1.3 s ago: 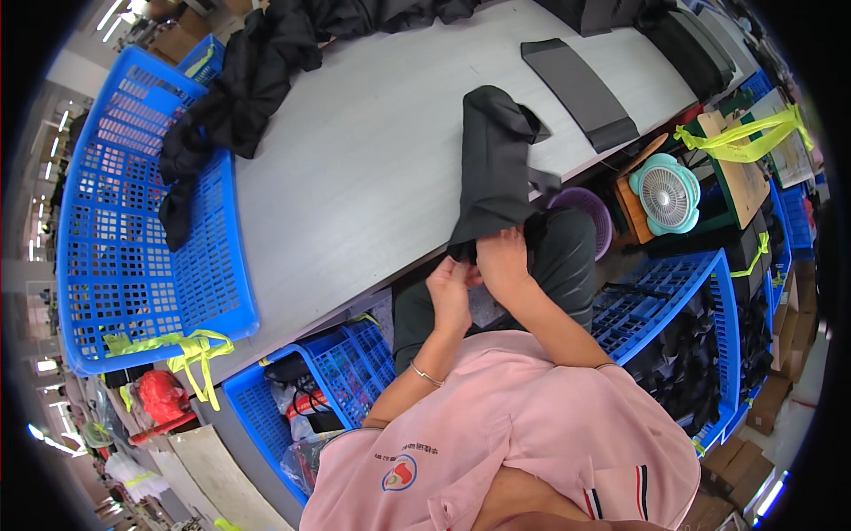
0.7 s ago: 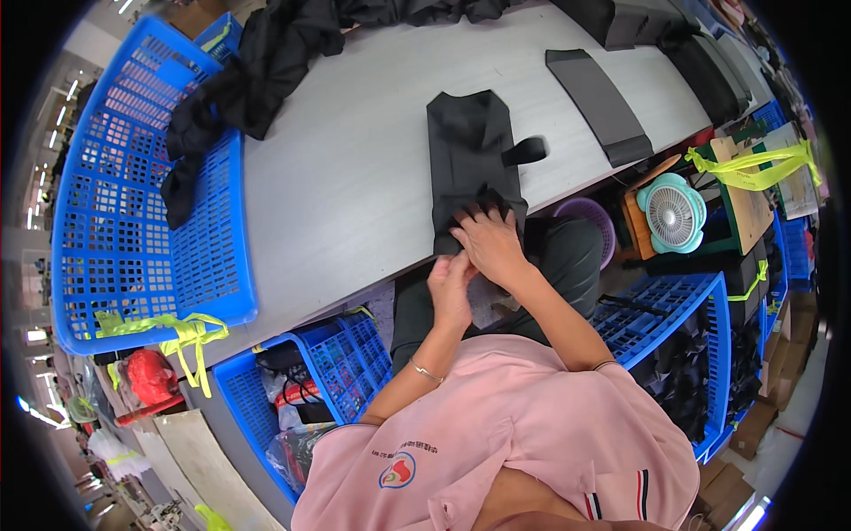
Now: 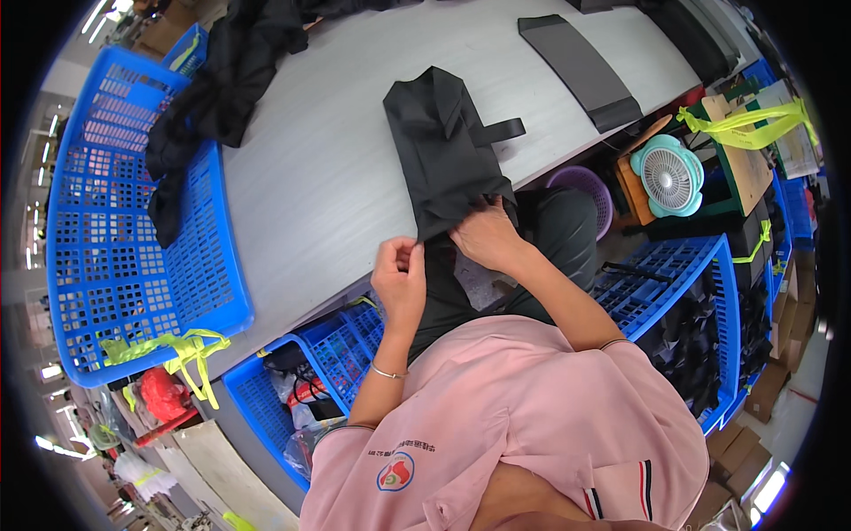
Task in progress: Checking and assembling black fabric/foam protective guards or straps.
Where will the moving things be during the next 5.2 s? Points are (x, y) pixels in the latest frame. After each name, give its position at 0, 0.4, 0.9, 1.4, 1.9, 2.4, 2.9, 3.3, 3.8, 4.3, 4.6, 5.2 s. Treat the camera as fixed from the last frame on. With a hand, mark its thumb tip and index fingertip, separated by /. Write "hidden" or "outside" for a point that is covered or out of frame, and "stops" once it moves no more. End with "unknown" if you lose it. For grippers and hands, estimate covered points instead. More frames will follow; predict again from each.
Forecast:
black fabric cover with strap loop: (444, 153) (424, 149) (420, 177) (447, 205) (527, 207) (545, 243) (513, 226) (483, 211) (466, 196) (468, 190) (463, 187) (457, 186)
left hand: (422, 243)/(415, 239) (500, 191)/(504, 187) (461, 185)/(473, 172) (382, 155)/(361, 128) (365, 161)/(390, 153) (476, 187)/(468, 172) (441, 175)/(429, 164) (414, 172)/(401, 166) (389, 157)/(385, 166) (385, 157)/(382, 166) (382, 159)/(380, 169) (363, 165)/(362, 167)
right hand: (451, 230)/(448, 211) (441, 236)/(430, 207) (449, 257)/(441, 240) (501, 270)/(516, 244) (562, 263)/(558, 242) (572, 292)/(579, 270) (548, 270)/(554, 247) (530, 252)/(531, 228) (537, 230)/(524, 225) (545, 226)/(537, 227) (536, 219)/(535, 223) (531, 210)/(528, 219)

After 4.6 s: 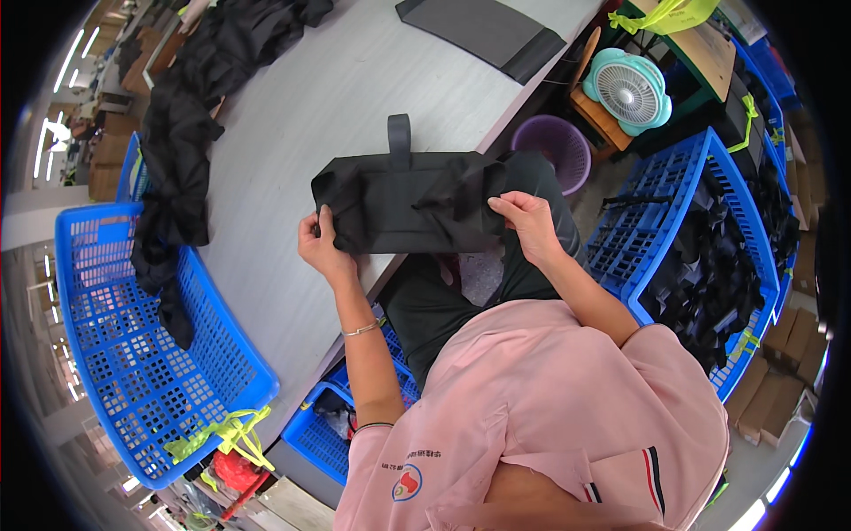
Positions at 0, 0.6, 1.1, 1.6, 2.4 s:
black fabric cover with strap loop: (408, 202) (405, 200) (505, 157) (761, 273) hidden
left hand: (326, 207)/(328, 216) (314, 217)/(315, 218) (305, 208)/(305, 205) (345, 191)/(347, 189) (216, 218)/(210, 219)
right hand: (493, 202)/(494, 206) (485, 194)/(487, 204) (553, 196)/(552, 184) (738, 293)/(741, 291) (527, 209)/(522, 203)

